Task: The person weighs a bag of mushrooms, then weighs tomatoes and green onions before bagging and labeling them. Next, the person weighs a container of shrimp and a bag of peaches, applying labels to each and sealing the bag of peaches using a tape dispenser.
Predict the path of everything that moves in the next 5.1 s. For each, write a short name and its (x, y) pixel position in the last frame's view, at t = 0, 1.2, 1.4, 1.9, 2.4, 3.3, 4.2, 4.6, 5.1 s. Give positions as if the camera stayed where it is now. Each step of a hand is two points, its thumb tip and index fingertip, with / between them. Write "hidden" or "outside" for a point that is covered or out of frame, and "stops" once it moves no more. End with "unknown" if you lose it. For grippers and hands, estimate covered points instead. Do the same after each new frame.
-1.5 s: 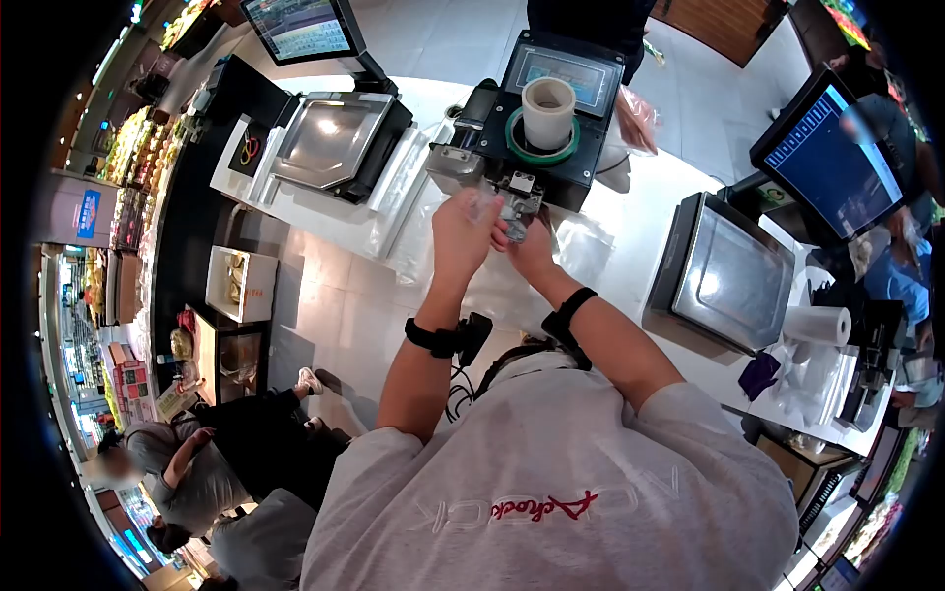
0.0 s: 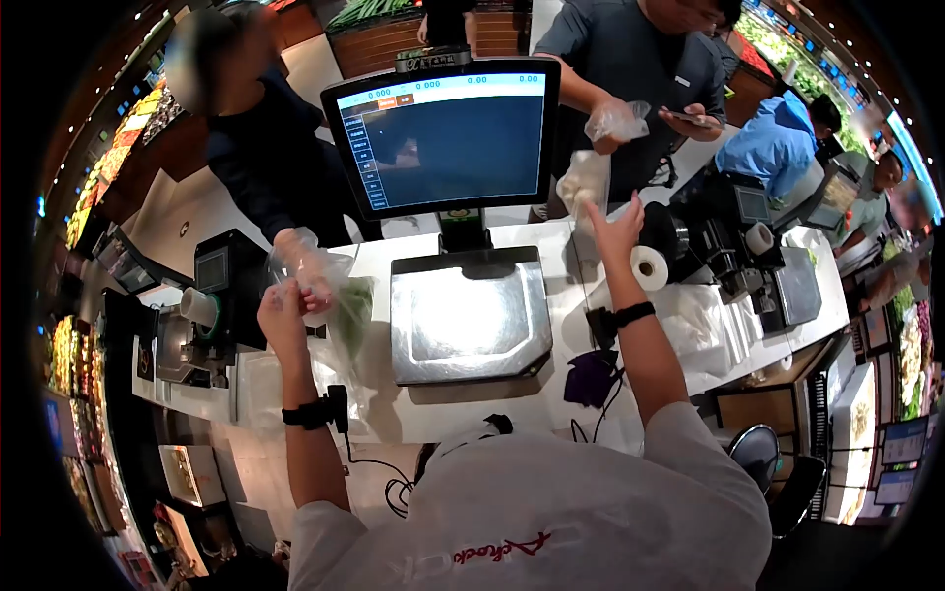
clear bag of mushrooms: (586, 180) (479, 301) (468, 304) (475, 313) (475, 313) (475, 313) (470, 311) (476, 311) (477, 301)
white printed price label: hidden hidden hidden hidden hidden (545, 366) (517, 300) (546, 287) (470, 315)
left hand: (291, 282)/(294, 281) (362, 359)/(367, 359) (370, 337)/(373, 338) (399, 203)/(391, 200) (397, 222)/(390, 219) (388, 371)/(383, 363) (434, 293)/(437, 297) (427, 294)/(436, 296) (455, 346)/(449, 313)
right hand: (589, 203)/(636, 193) (463, 296)/(469, 288) (476, 315)/(482, 292) (559, 359)/(559, 349) (564, 364)/(564, 358) (544, 370)/(547, 364) (495, 299)/(536, 266) (553, 281)/(576, 270) (501, 311)/(482, 320)

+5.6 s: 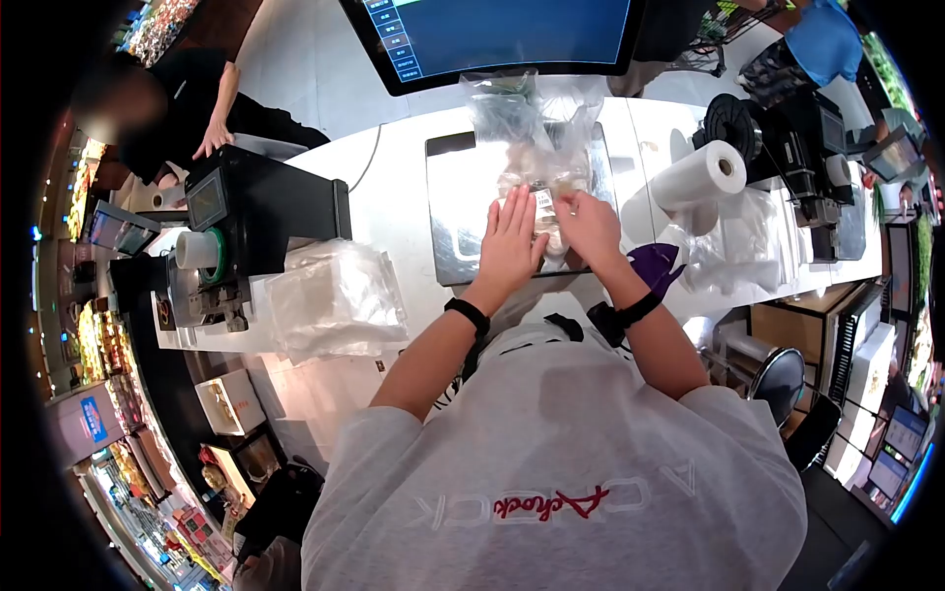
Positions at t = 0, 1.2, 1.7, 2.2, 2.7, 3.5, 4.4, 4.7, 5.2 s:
clear bag of mushrooms: (542, 177) (540, 240) (497, 293) (366, 358) (291, 365) (244, 351) (255, 345) (262, 348) (364, 271)
left hand: (546, 236)/(531, 196) (437, 149)/(476, 156) (473, 275)/(432, 204) (376, 301)/(384, 271) (267, 320)/(261, 319) (216, 309)/(224, 315) (222, 306)/(228, 311) (217, 308)/(221, 305) (221, 338)/(227, 329)
right hand: (557, 204)/(570, 199) (597, 169)/(573, 134) (482, 209)/(474, 205) (375, 363)/(329, 238) (307, 317)/(286, 307) (259, 325)/(256, 314) (277, 317)/(282, 314) (276, 315)/(277, 309) (416, 207)/(412, 213)

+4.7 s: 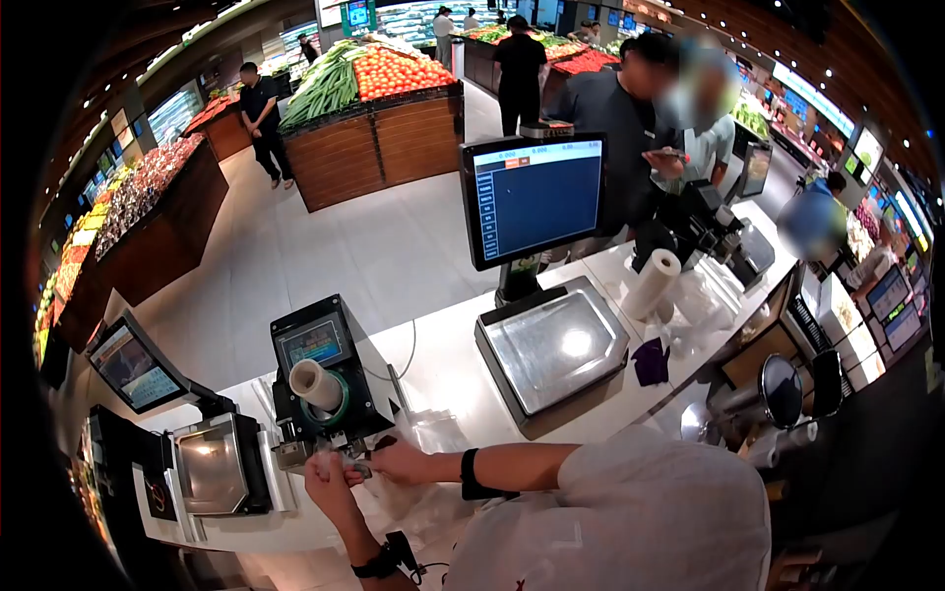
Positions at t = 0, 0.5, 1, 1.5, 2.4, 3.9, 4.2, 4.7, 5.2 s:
clear bag of mushrooms: (390, 493) (517, 376) (607, 277) (608, 284) (608, 186) hidden hidden hidden hidden
red tomato: hidden hidden (697, 157) (697, 157) (697, 157) (611, 290) (617, 296) (633, 310) (591, 322)
red tomato: hidden hidden (695, 166) (695, 166) (695, 166) (695, 166) (695, 166) (597, 290) (584, 320)
left hand: (329, 454)/(328, 454) (349, 478)/(352, 471) (450, 469)/(453, 465) (535, 448)/(535, 445) (515, 407)/(519, 408) (548, 384)/(549, 386) (577, 365)/(566, 354) (595, 310)/(573, 292) (580, 344)/(551, 321)
right hand: (381, 473)/(379, 468) (544, 322)/(535, 333) (628, 241)/(621, 249) (616, 243)/(608, 251) (641, 259)/(636, 258) (595, 304)/(616, 290) (603, 310)/(623, 297) (624, 328)/(635, 305) (593, 340)/(591, 308)

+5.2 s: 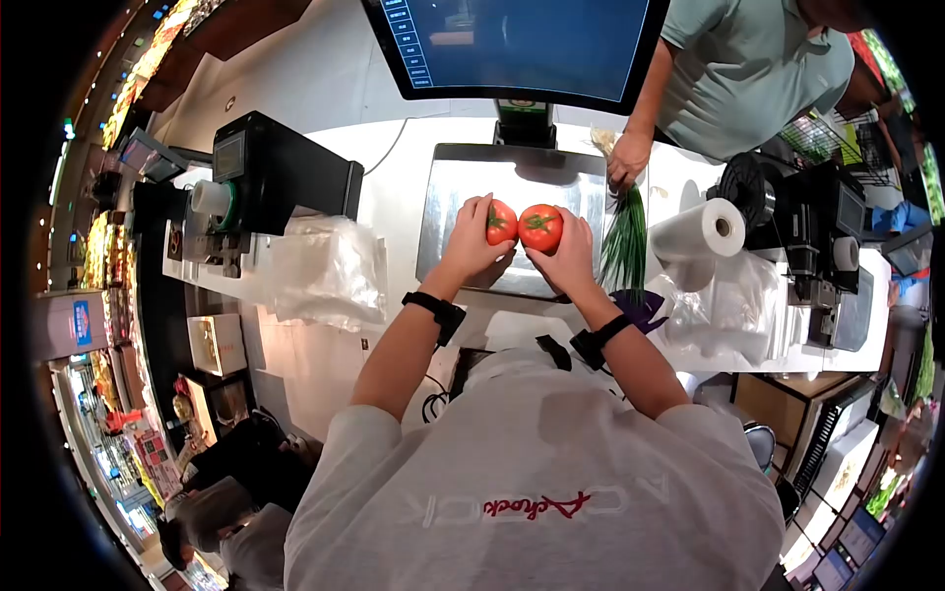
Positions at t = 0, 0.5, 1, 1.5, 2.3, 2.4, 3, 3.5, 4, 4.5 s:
clear plastic produce bag: hidden (294, 283) (294, 283) (312, 276) (291, 285) (283, 287) (296, 297) (293, 294) (270, 310) (272, 293)
left hand: (510, 244)/(490, 195) (466, 101)/(462, 85) (444, 115)/(431, 93) (334, 275)/(308, 264) (300, 277)/(298, 261) (293, 278)/(292, 261) (290, 293)/(300, 276) (259, 320)/(269, 307) (264, 319)/(271, 297) (318, 301)/(322, 298)
right hand: (530, 250)/(556, 210) (600, 293)/(619, 259) (608, 304)/(622, 274) (553, 309)/(556, 280) (371, 304)/(369, 293) (356, 296)/(359, 285) (331, 269)/(337, 268) (362, 238)/(363, 240) (301, 304)/(302, 312) (321, 312)/(332, 312)

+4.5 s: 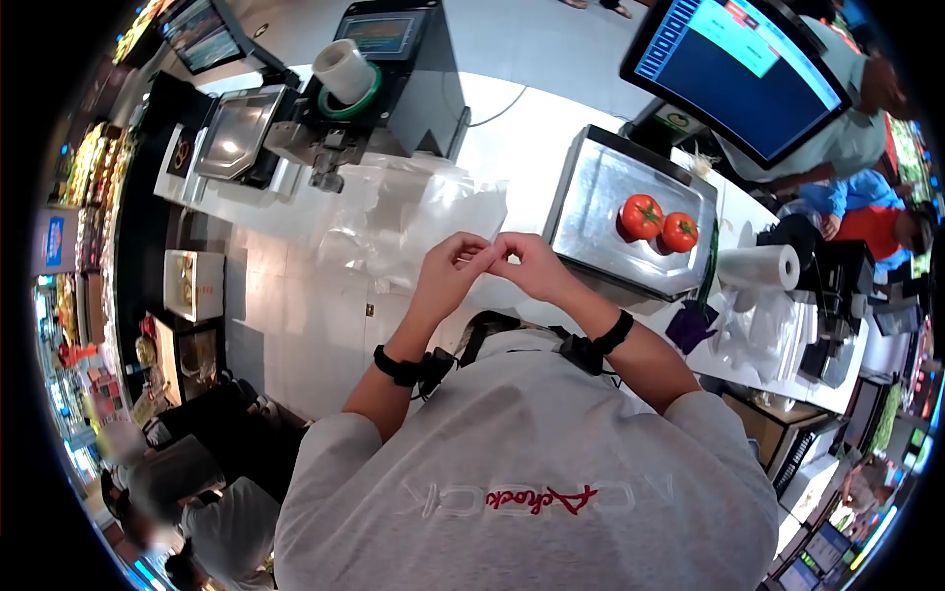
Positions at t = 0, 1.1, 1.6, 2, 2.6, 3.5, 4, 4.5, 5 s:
red tomato: (641, 217) (641, 217) (641, 217) (641, 217) (641, 217) (641, 217) (649, 216) (679, 211) (698, 223)
clear plastic produce bag: (461, 222) (659, 340) (662, 310) (690, 284) (708, 301) (697, 236) (683, 221) (703, 222) (704, 240)
left hand: (487, 249)/(481, 247) (630, 308)/(624, 307) (568, 261)/(567, 259) (601, 254)/(611, 255) (635, 241)/(624, 236) (642, 219)/(632, 222) (628, 196)/(630, 202) (647, 197)/(654, 191) (649, 222)/(653, 226)
right hand: (483, 264)/(494, 267) (634, 317)/(648, 315) (667, 319)/(667, 303) (683, 250)/(684, 265) (726, 280)/(709, 282) (685, 228)/(689, 216) (677, 213)/(678, 214) (702, 214)/(692, 210) (708, 227)/(704, 235)

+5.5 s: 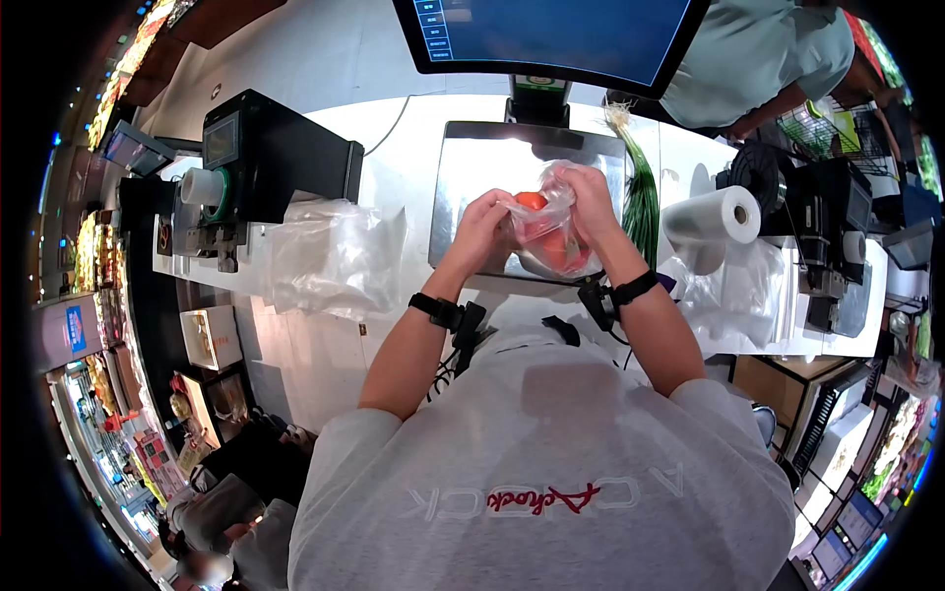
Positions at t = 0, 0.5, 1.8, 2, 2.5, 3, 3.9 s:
red tomato: (558, 247) (497, 238) (525, 254) (518, 248) (518, 245) (513, 248) (490, 253)
red tomato: (530, 208) (528, 185) (537, 208) (532, 204) (522, 198) (518, 196) hidden
clear plastic produce bag: (552, 232) (537, 204) (500, 222) (493, 220) (481, 224) (463, 216) (476, 239)
white printed price label: hidden hidden (596, 285) (608, 305) (542, 245) (485, 218) hidden
left hand: (506, 203)/(513, 207) (469, 200)/(472, 197) (489, 189)/(450, 165) (460, 175)/(442, 194) (436, 177)/(426, 191) (437, 176)/(434, 183) (399, 208)/(380, 200)
right hand: (557, 168)/(549, 183) (608, 147)/(618, 176) (599, 293)/(599, 290) (614, 302)/(613, 308) (554, 235)/(554, 243) (487, 212)/(491, 213) (468, 210)/(460, 200)

